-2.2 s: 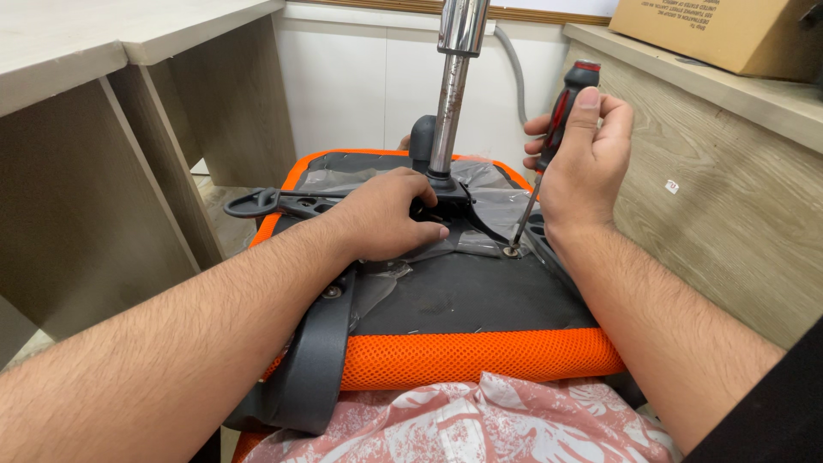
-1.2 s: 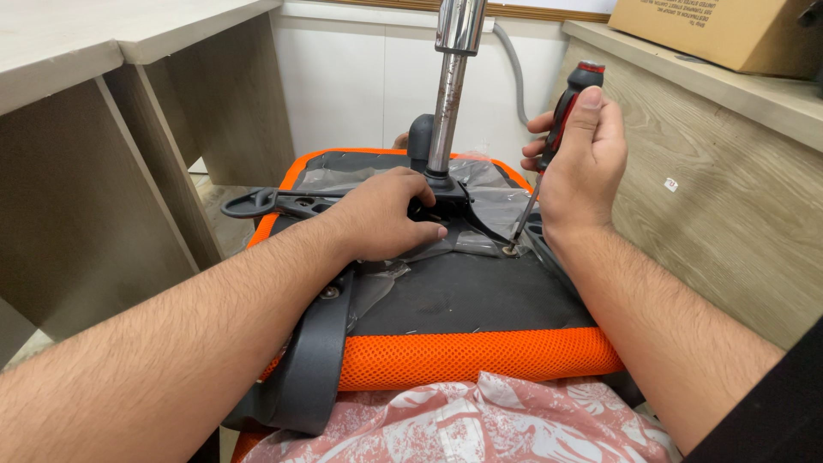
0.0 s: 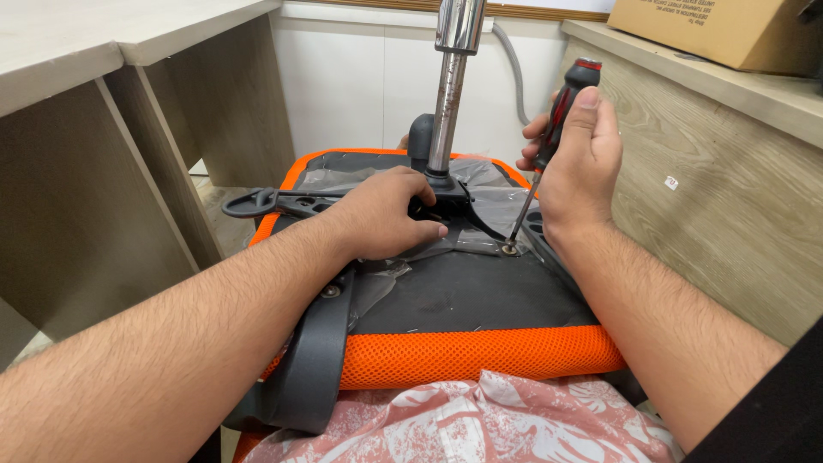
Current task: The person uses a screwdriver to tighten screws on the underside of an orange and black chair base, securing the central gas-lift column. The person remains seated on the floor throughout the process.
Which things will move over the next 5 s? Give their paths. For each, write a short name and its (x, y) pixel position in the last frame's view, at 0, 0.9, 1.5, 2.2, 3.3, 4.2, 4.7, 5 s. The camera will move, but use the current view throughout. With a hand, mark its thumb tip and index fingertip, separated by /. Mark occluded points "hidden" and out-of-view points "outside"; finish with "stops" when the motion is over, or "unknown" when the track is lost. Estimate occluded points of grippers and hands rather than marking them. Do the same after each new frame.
right hand: (590, 86)/(558, 106) (554, 91)/(555, 102) (573, 86)/(547, 107) (568, 90)/(556, 103) (581, 87)/(576, 100) (586, 85)/(558, 106) (589, 87)/(562, 109) (596, 86)/(545, 113)

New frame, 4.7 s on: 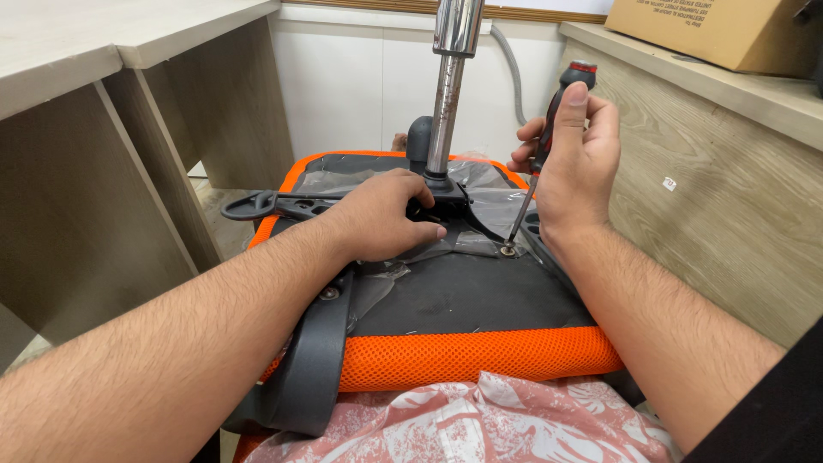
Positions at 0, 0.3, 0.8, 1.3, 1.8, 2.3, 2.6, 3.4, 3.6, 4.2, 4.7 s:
right hand: (585, 89)/(559, 110) (592, 87)/(542, 114) (573, 91)/(556, 112) (585, 88)/(551, 109) (582, 89)/(555, 109) (571, 89)/(553, 110) (566, 92)/(556, 108) (581, 92)/(555, 112) (587, 91)/(548, 110) (574, 92)/(553, 110) (568, 89)/(551, 110)

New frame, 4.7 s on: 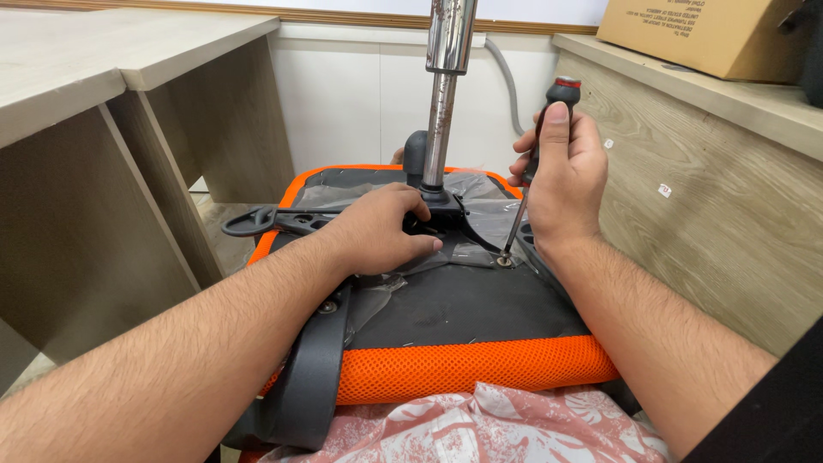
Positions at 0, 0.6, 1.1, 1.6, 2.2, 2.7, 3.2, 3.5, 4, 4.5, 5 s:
right hand: (557, 106)/(542, 125) (576, 107)/(556, 120) (576, 107)/(540, 123) (571, 101)/(553, 119) (577, 99)/(552, 122) (566, 106)/(552, 127) (563, 106)/(550, 128) (556, 106)/(529, 124) (548, 110)/(543, 127) (549, 113)/(544, 123) (561, 109)/(542, 122)

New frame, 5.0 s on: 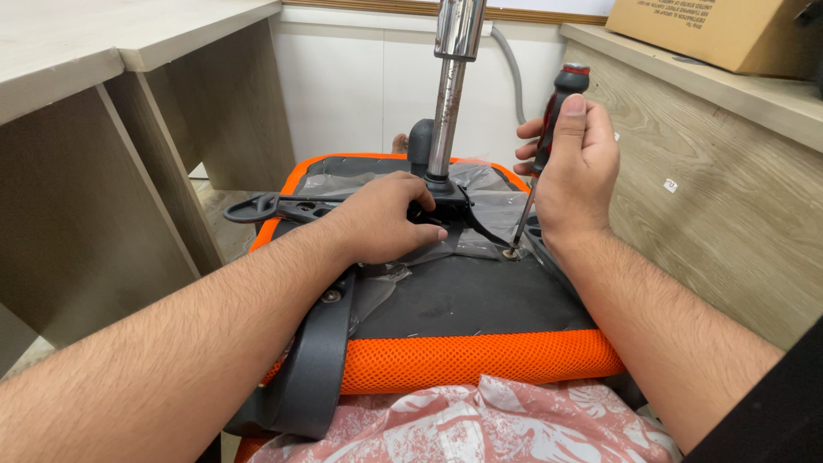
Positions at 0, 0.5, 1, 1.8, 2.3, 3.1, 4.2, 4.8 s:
right hand: (574, 95)/(553, 109) (567, 97)/(559, 111) (557, 101)/(559, 109) (563, 96)/(568, 107) (569, 97)/(562, 110) (571, 99)/(555, 111) (561, 98)/(552, 112) (584, 97)/(555, 115)

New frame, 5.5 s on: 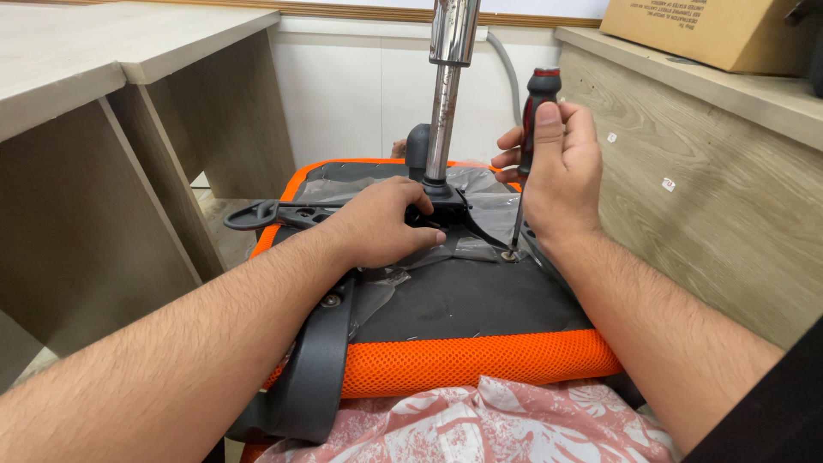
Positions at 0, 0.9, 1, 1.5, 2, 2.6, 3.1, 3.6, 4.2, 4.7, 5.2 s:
black and red screwdriver: (526, 162) (495, 162) (488, 160) (434, 170) (438, 174) (439, 180) (439, 183) (439, 186) (435, 189) (443, 210) (447, 225)
left hand: (438, 242)/(423, 217) (446, 222)/(441, 200) (452, 218)/(444, 196) (429, 190)/(409, 197) (429, 193)/(411, 201) (430, 198)/(413, 205) (430, 200)/(415, 205) (430, 203)/(414, 211) (430, 203)/(413, 210) (434, 224)/(417, 220) (437, 234)/(411, 237)
right hand: (548, 104)/(536, 119) (522, 117)/(529, 121) (518, 120)/(516, 124) (489, 219)/(512, 220) (489, 250)/(518, 242) (498, 248)/(508, 244) (498, 252)/(521, 250) (492, 251)/(500, 246) (493, 256)/(498, 251) (486, 255)/(496, 247) (494, 211)/(493, 212)

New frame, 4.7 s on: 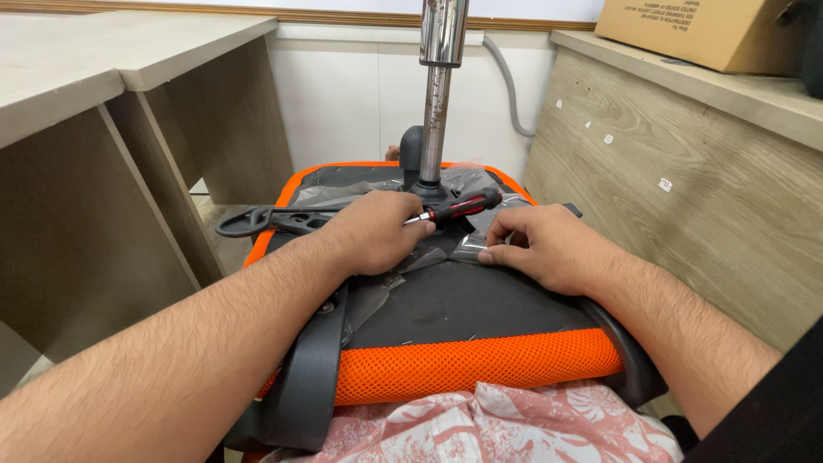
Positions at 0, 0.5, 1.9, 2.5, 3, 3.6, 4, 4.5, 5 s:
black and red screwdriver: (440, 213) (444, 228) (443, 255) (443, 255) (439, 257) (438, 200) (409, 175) (445, 191) (489, 159)
small metal screw: hidden hidden (420, 197) hidden hidden (514, 160) (491, 180) (463, 204) (437, 228)
left hand: (431, 228)/(414, 224) (434, 238)/(408, 241) (435, 218)/(416, 221) (436, 224)/(422, 224) (451, 250)/(431, 220) (437, 213)/(421, 211) (406, 183)/(399, 194) (451, 214)/(423, 200) (351, 116)/(378, 155)
right hand: (484, 258)/(494, 250) (491, 213)/(491, 214) (429, 203)/(427, 195) (435, 210)/(438, 212) (446, 210)/(442, 206) (522, 147)/(512, 154) (454, 226)/(449, 226) (464, 160)/(458, 177) (509, 125)/(511, 135)

